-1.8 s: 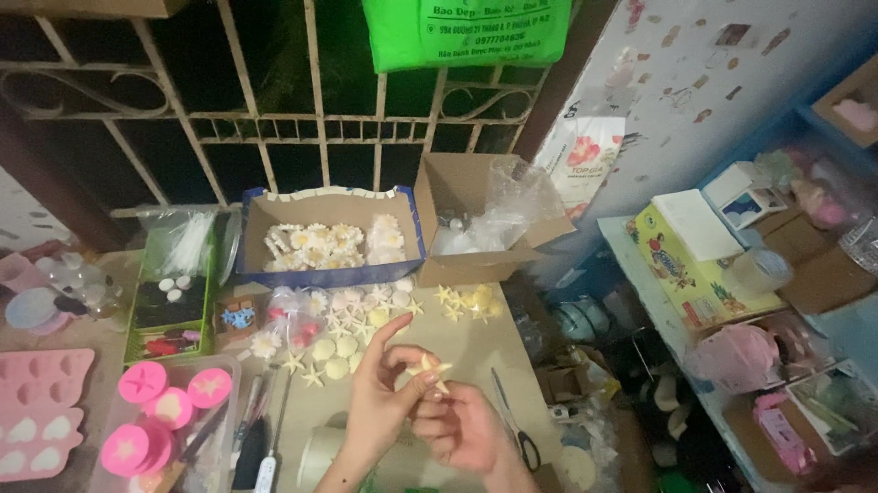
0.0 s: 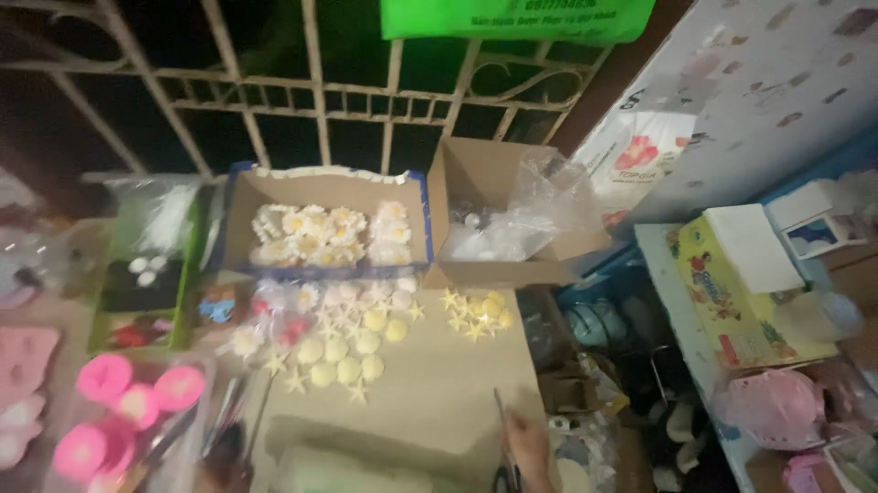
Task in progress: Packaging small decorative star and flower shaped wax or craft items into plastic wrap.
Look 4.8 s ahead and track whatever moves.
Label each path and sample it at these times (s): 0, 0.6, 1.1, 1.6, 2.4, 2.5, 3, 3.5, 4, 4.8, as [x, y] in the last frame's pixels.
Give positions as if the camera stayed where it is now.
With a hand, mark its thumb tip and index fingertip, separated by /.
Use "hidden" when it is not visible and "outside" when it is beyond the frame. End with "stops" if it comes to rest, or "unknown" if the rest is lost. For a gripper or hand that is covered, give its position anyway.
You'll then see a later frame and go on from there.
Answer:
roll of plastic wrapping film: [364, 477] [412, 426] [412, 431] [393, 447] [375, 459] [375, 457] [381, 462] [368, 476] [370, 474] [376, 471]
left hand: [270, 476]/[273, 465] [305, 418]/[305, 403] [278, 450]/[272, 412] [308, 451]/[305, 439] [301, 450]/[303, 452] [302, 449]/[302, 452] [310, 422]/[299, 445] [418, 463]/[403, 427] [412, 449]/[408, 443] [415, 441]/[415, 435]
right hand: [509, 406]/[506, 427] [519, 408]/[510, 406] [572, 435]/[565, 385] [489, 435]/[483, 430] [426, 442]/[424, 433] [425, 436]/[425, 433] [438, 420]/[438, 421] [439, 424]/[440, 424] [439, 423]/[441, 423] [453, 380]/[462, 382]

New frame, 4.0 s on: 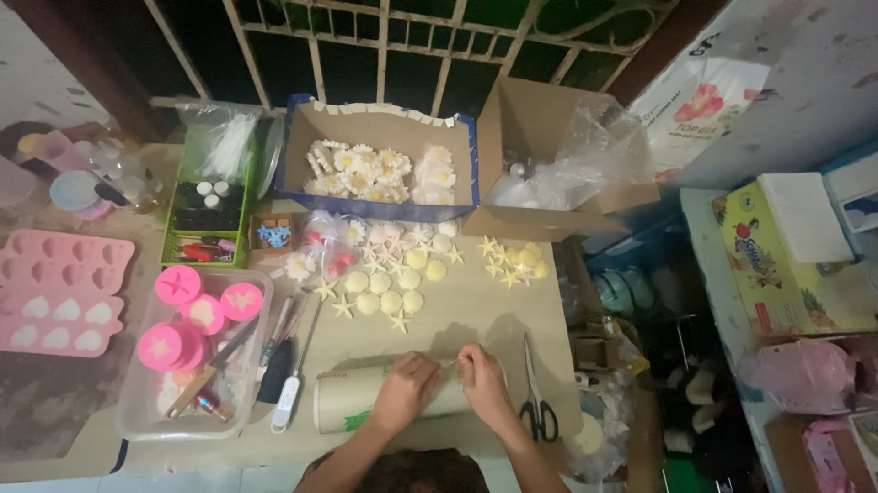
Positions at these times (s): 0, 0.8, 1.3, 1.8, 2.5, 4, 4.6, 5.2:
pale yellow wax starfish: [456, 255] [456, 255] [451, 250] [463, 273] [429, 358] [439, 350] [432, 357] [439, 365]
left hand: [439, 375]/[436, 370] [440, 371]/[440, 366] [436, 374]/[434, 367] [432, 355]/[432, 352] [422, 337]/[425, 335] [438, 358]/[440, 345] [433, 361]/[431, 351] [433, 370]/[433, 370]
right hand: [463, 357]/[464, 358] [471, 327]/[479, 330] [442, 259]/[454, 253] [468, 284]/[461, 272] [446, 346]/[430, 351] [439, 367]/[436, 358] [506, 364]/[512, 359] [534, 450]/[529, 448]

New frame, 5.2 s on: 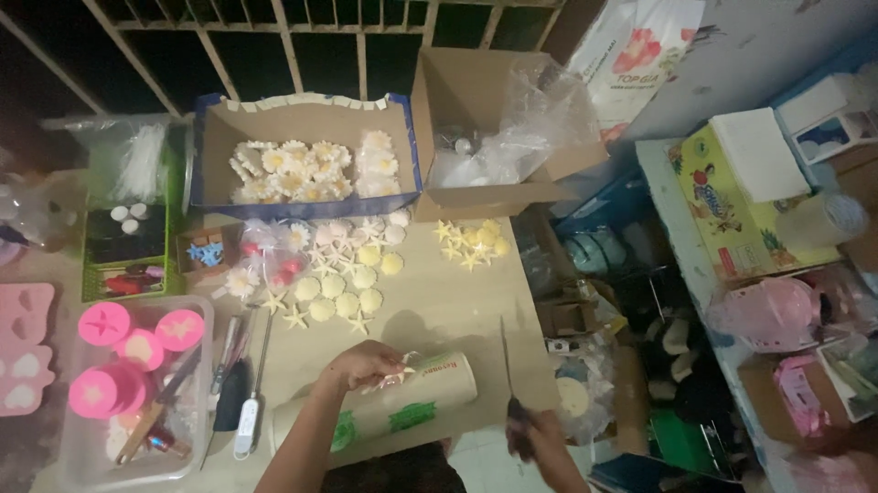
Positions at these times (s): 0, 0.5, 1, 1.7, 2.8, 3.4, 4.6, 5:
black-handled scissors: [513, 394] [463, 433] [476, 406] [460, 422] [435, 421] [514, 379] [492, 478] [492, 478]
pale yellow wax starfish: [403, 366] [404, 370] [405, 362] [398, 356] [396, 353] [390, 305] [462, 354] [460, 361]
left hand: [401, 369]/[402, 369] [404, 371]/[405, 373] [400, 370]/[403, 364] [398, 359]/[398, 353] [398, 355]/[400, 347] [385, 309]/[386, 297] [453, 370]/[463, 356] [450, 359]/[448, 353]
right hand: [515, 429]/[511, 427] [461, 451]/[456, 426] [483, 442]/[502, 411] [486, 449]/[485, 409] [454, 447]/[459, 417] [499, 396]/[511, 401] [470, 360]/[478, 351] [465, 353]/[475, 345]

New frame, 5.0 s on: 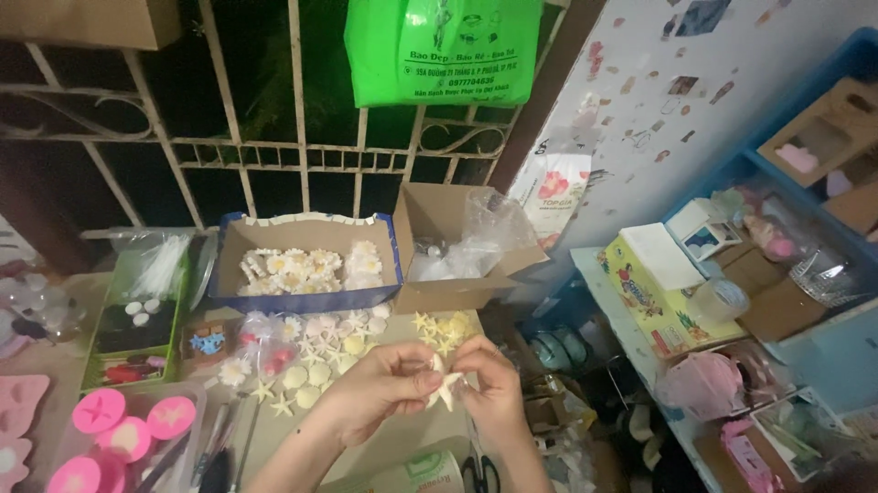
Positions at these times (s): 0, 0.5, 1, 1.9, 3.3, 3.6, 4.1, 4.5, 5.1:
pale yellow wax starfish: [443, 385] [429, 422] [422, 394] [431, 374] [444, 393] [443, 399] [439, 404] [441, 406] [427, 409]
left hand: [435, 377]/[434, 377] [425, 406]/[433, 395] [424, 396]/[412, 364] [433, 387]/[435, 368] [447, 403]/[408, 326] [446, 406]/[410, 326] [441, 419]/[431, 330] [440, 425]/[437, 337] [431, 418]/[413, 350]
right hand: [447, 383]/[454, 375] [436, 406]/[458, 396] [459, 412]/[464, 397] [440, 377]/[436, 365] [464, 411]/[464, 404] [453, 402]/[456, 378] [470, 378]/[457, 390] [449, 397]/[440, 398] [442, 399]/[429, 416]

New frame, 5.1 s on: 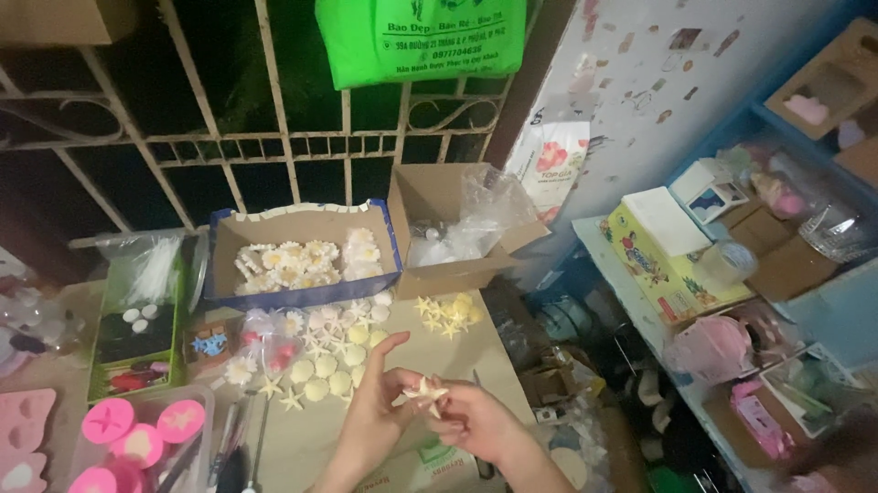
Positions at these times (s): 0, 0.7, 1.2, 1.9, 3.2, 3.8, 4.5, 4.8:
pale yellow wax starfish: [425, 396] [424, 393] [438, 401] [446, 383] [455, 380] [448, 396] [439, 419] [408, 417]
left hand: [429, 404]/[406, 338] [425, 400]/[428, 380] [433, 408]/[439, 391] [439, 383]/[442, 343] [463, 392]/[423, 336] [424, 440]/[441, 391] [409, 465]/[435, 398] [402, 432]/[406, 412]
right hand: [440, 384]/[428, 402] [446, 402]/[462, 371] [467, 388]/[464, 392] [607, 355]/[611, 339] [468, 388]/[446, 372] [461, 433]/[460, 407] [447, 417]/[445, 403] [424, 412]/[416, 409]

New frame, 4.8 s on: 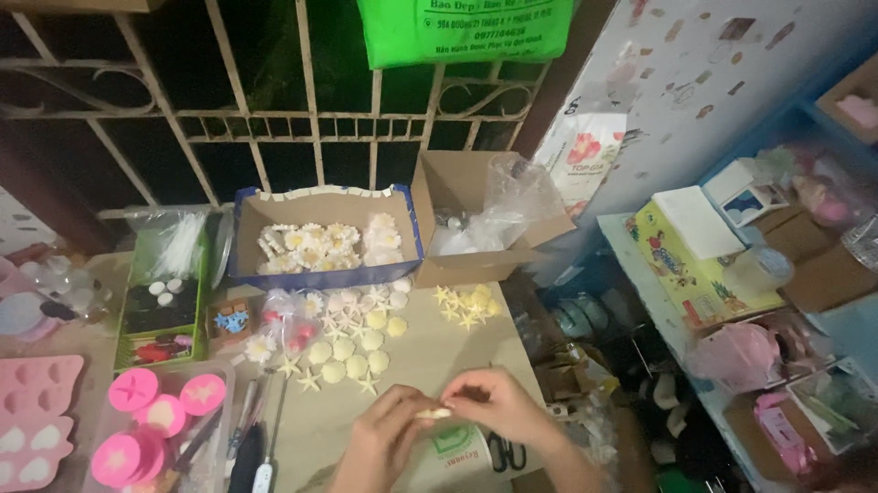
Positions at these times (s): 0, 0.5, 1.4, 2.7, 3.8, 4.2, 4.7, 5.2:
roll of plastic wrapping film: [418, 455] [418, 455] [396, 467] [381, 472] [386, 464] [370, 475] [374, 467] hidden
pale yellow wax starfish: [435, 412] [420, 366] hidden hidden hidden hidden hidden hidden
left hand: [428, 427]/[434, 408] [412, 387]/[403, 366] [293, 466]/[293, 458] [292, 476]/outside [298, 482]/[290, 483] [445, 418]/[443, 406] [430, 396]/[433, 389] [420, 403]/[424, 394]
right hand: [450, 408]/[442, 404] [436, 366]/[433, 359] [483, 391]/[475, 408] [445, 449]/[448, 443] [433, 405]/[432, 404] [452, 406]/[450, 395] [456, 439]/[454, 439] [392, 336]/[411, 318]

